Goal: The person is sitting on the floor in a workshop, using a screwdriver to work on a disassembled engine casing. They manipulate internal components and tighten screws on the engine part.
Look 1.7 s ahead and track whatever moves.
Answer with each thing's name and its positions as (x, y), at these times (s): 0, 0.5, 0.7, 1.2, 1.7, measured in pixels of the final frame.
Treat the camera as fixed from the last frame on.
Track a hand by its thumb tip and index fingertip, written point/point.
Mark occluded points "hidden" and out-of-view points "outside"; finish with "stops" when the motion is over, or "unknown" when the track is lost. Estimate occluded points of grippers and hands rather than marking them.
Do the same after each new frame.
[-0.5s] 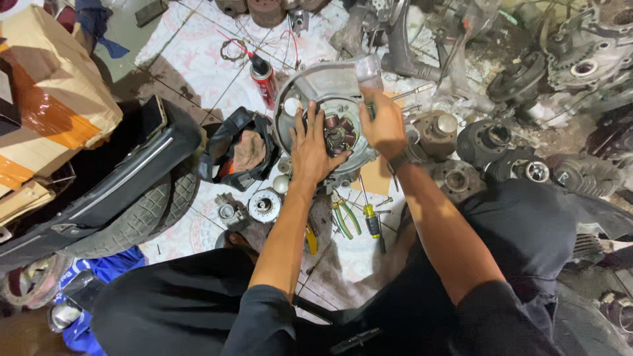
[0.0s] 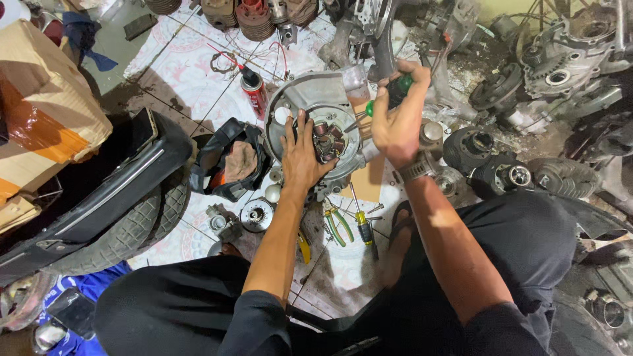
green-handled screwdriver: (376, 106) (374, 106) (378, 103) (383, 99) (401, 103)
right hand: (387, 89)/(402, 60) (388, 94)/(398, 81) (395, 87)/(412, 68) (402, 81)/(420, 63) (427, 74)/(434, 55)

